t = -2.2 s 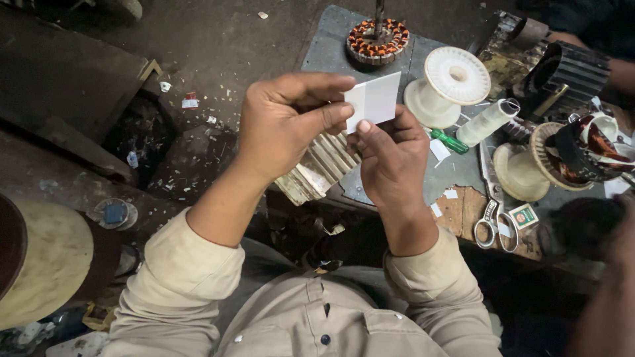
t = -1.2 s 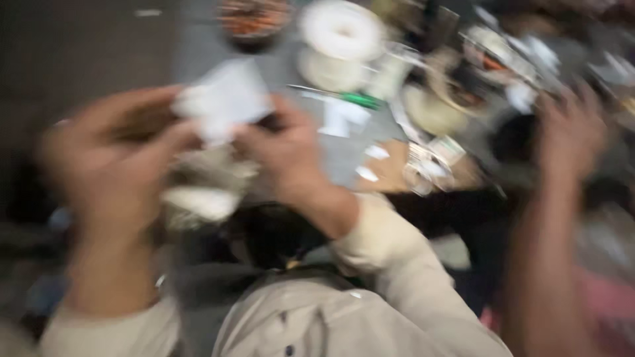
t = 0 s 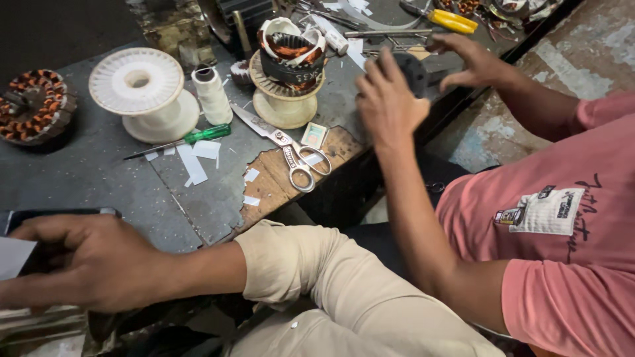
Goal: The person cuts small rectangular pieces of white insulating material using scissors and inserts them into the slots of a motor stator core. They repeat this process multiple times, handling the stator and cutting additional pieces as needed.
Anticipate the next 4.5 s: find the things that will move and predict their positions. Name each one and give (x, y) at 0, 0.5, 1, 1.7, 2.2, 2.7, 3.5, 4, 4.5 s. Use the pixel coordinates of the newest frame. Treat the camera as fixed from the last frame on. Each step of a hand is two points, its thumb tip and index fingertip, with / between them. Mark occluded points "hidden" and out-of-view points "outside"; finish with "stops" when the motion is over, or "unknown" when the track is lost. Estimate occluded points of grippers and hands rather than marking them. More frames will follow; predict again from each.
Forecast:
white insulating sheet piece: (14, 257) outside (31, 224) (163, 243) (166, 248) (146, 228) (159, 238) stops
ribbed cream motor stator housing: (42, 333) (19, 339) (35, 309) (58, 203) (48, 204) stops
left hand: (102, 269)/(73, 247) (105, 275)/(79, 253) (118, 264)/(96, 244) (112, 278)/(90, 261) (159, 281)/(158, 271) (146, 263)/(143, 257) (159, 274)/(161, 261) (151, 272)/(155, 261) (155, 276)/(154, 258)
right hand: (12, 295)/(19, 277) (17, 288)/(18, 272) (69, 254)/(61, 234) (181, 253)/(184, 239) (181, 263)/(183, 253) (168, 241)/(169, 224) (171, 247)/(175, 234) stops

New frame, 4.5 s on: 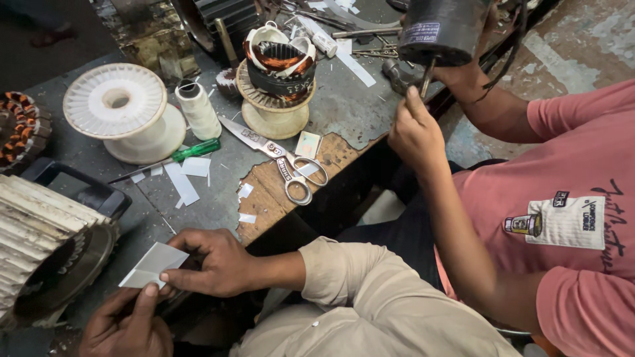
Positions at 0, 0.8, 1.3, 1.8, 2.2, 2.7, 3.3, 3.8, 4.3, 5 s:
white insulating sheet piece: (154, 266) (153, 267) (156, 265) (158, 265) (159, 262) (175, 239) (168, 243) (170, 246) (168, 240) (165, 239)
large metal scissors: (276, 152) (276, 152) (276, 152) (276, 152) (276, 152) (276, 152) (276, 152) (276, 152) (282, 142) (258, 282)
left hand: (152, 304)/(150, 285) (149, 299)/(150, 287) (155, 289)/(156, 288) (154, 287)/(150, 286) (152, 287)/(143, 283) (166, 267)/(153, 253) (161, 271)/(142, 255) (162, 274)/(143, 259) (161, 266)/(142, 251) (162, 265)/(139, 253)
right hand: (167, 277)/(170, 260) (165, 279)/(165, 260) (168, 278)/(165, 258) (169, 277)/(166, 257) (174, 275)/(165, 247) (192, 251)/(181, 208) (387, 82)/(363, 95) (328, 149)/(320, 142) (307, 166)/(316, 160) (279, 323)/(283, 305)

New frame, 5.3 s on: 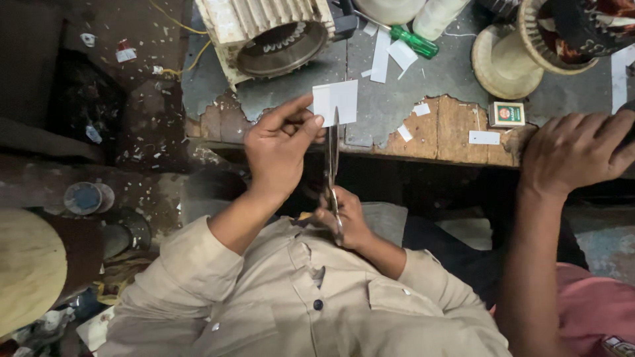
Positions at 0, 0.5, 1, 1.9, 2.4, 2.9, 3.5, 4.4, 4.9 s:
white insulating sheet piece: (335, 102) (339, 107) (338, 108) (329, 112) (310, 106) (320, 153) (320, 166) (294, 183) (301, 186)
large metal scissors: (333, 178) (336, 173) (338, 170) (338, 164) (400, 117) (410, 88) stops
white rectangular insulation offcut: hidden hidden hidden (350, 102) (314, 95) stops
left hand: (317, 121)/(312, 97) (322, 126)/(315, 102) (323, 127)/(318, 104) (325, 128)/(321, 105) (299, 105)/(297, 100) (306, 157)/(310, 145) (304, 173)/(300, 163) (285, 191)/(286, 185) (288, 191)/(290, 187)
right hand: (313, 211)/(328, 211) (314, 207)/(329, 208) (318, 201)/(331, 211) (317, 198)/(328, 207) (389, 169)/(393, 170) (344, 171)/(356, 149) (330, 176)/(344, 173) (302, 196)/(314, 195) (300, 198)/(318, 198)

